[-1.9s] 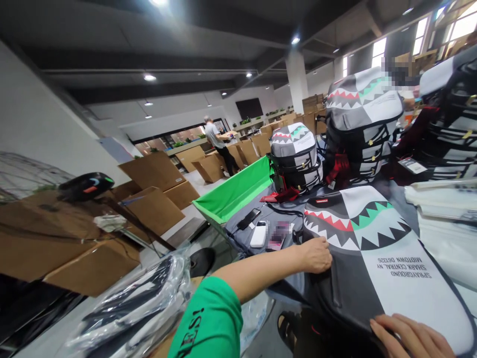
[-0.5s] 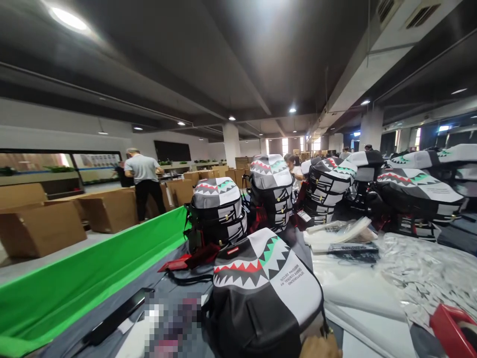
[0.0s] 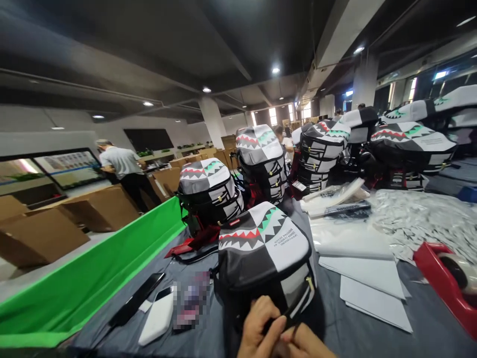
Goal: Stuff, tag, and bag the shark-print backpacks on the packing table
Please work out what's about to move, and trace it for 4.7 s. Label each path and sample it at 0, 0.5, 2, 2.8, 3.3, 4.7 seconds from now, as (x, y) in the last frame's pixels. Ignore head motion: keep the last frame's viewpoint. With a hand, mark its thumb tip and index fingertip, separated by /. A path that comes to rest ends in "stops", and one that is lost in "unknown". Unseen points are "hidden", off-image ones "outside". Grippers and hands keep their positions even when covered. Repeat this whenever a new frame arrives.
translucent white wrapping sheet: (374, 301) (374, 301) outside (222, 349) (247, 340) (284, 313)
left hand: (284, 321)/(280, 331) (296, 333)/(295, 339) (287, 349)/(294, 349) (272, 351)/(276, 350) (291, 343)/(286, 331) (295, 340)/(301, 322)

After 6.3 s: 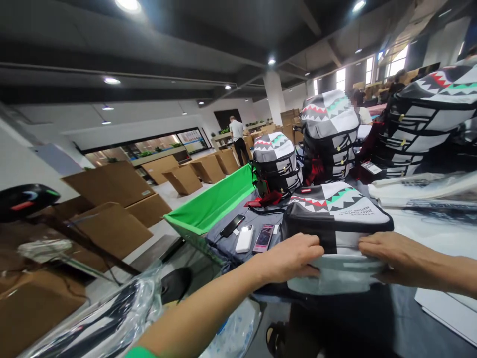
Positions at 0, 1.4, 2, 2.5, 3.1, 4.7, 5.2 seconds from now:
black and white shark-print backpack: (337, 221) (339, 232) (340, 232) (339, 232) (336, 234) stops
translucent white wrapping sheet: (339, 273) (353, 291) (359, 297) (362, 302) (367, 301) (377, 309) (359, 309)
left hand: (321, 279)/(315, 264) (321, 275)/(326, 285) (342, 296)/(336, 280) (344, 306)/(343, 305) (345, 302)/(338, 300) (380, 320)/(368, 334) (346, 313)/(341, 309)
right hand: (379, 266)/(374, 265) (375, 290)/(367, 291) (377, 294)/(366, 286) (368, 285)/(374, 295) (379, 280)/(385, 293) (400, 286)/(390, 293) (369, 305)/(369, 309)

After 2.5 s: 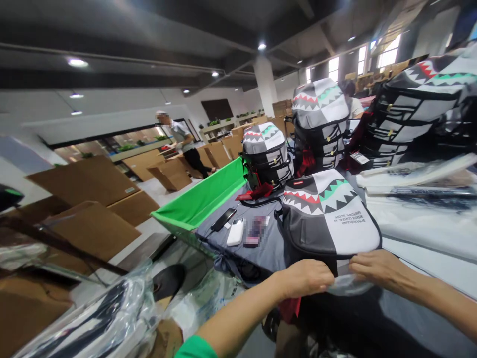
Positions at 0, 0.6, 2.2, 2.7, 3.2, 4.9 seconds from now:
translucent white wrapping sheet: (347, 284) (351, 283) (360, 289) (345, 290) (358, 293) (366, 268)
left hand: (330, 289)/(330, 288) (332, 286)/(325, 284) (363, 299)/(352, 312) (333, 295)/(328, 292) (368, 262)/(367, 299) (365, 276)/(366, 282)
right hand: (353, 268)/(358, 278) (363, 263)/(368, 275) (382, 267)/(373, 274) (354, 286)/(353, 290) (368, 289)/(353, 275) (444, 287)/(438, 289)

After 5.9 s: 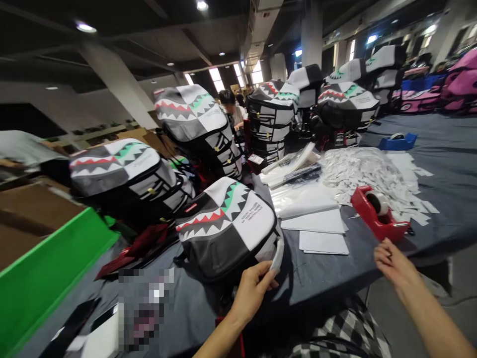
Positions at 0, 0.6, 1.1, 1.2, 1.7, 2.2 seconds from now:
black and white shark-print backpack: (227, 234) (233, 230) (236, 229) (234, 228) (236, 234) (234, 238)
left hand: (282, 270)/(284, 270) (283, 269)/(283, 275) (281, 272)/(284, 265) (280, 273)/(284, 266) (277, 276)/(278, 262) (265, 298)/(275, 282)

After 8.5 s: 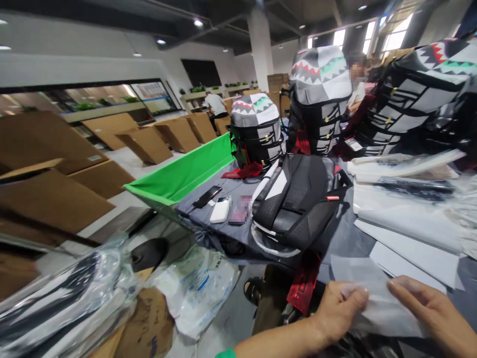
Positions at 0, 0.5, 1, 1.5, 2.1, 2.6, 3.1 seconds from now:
translucent white wrapping sheet: (373, 296) (354, 291) (339, 287) (314, 266) (314, 258) (310, 256) (302, 265)
red and black hang tag: (304, 283) (311, 259) (322, 297) (325, 295) (324, 291) (312, 294) (310, 304)
left hand: (361, 286)/(364, 304) (320, 269)/(322, 255) (324, 296)/(326, 282) (316, 273)/(310, 270) (306, 250)/(303, 254) unknown

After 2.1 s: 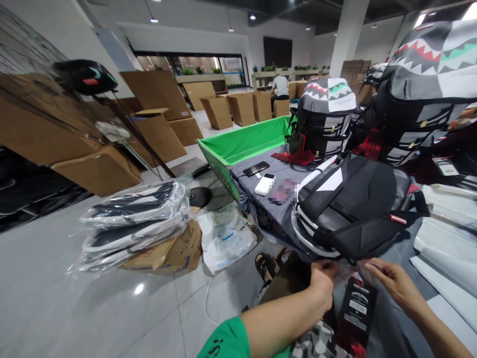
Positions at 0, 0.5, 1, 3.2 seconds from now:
translucent white wrapping sheet: (350, 273) (352, 270) (337, 274) (373, 316)
red and black hang tag: (356, 312) (349, 308) (340, 315) (358, 310)
right hand: (360, 265)/(356, 271) (363, 258)/(365, 259) (343, 268)/(343, 268) outside

